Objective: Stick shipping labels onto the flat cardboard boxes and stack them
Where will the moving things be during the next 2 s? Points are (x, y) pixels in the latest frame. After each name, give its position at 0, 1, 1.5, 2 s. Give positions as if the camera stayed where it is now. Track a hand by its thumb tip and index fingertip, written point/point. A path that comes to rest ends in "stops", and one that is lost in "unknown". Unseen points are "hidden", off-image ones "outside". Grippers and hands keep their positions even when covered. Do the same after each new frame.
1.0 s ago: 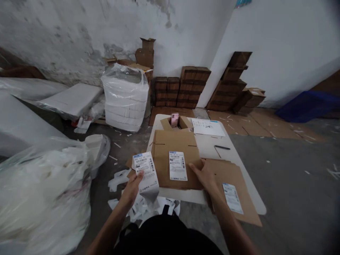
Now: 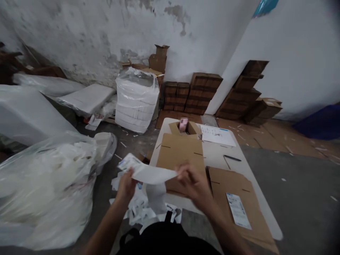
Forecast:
strip of white shipping labels: (135, 169) (156, 167) (156, 169) (154, 171)
flat cardboard box: (181, 160) (225, 190) (244, 202) (244, 202)
white shipping label: (157, 174) (212, 196) (246, 210) (246, 210)
white shipping label: hidden (156, 167) (156, 169) (181, 170)
left hand: (135, 168)/(137, 167) (156, 163)/(155, 158) (154, 166)/(160, 165) (155, 170)/(154, 173)

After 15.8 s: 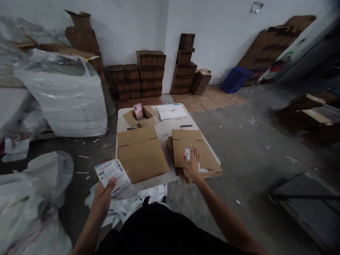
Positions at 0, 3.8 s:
strip of white shipping labels: (113, 178) (107, 184)
left hand: (121, 177)/(119, 170) (105, 182)/(109, 179)
right hand: (182, 155)/(186, 147) (139, 156)/(143, 149)

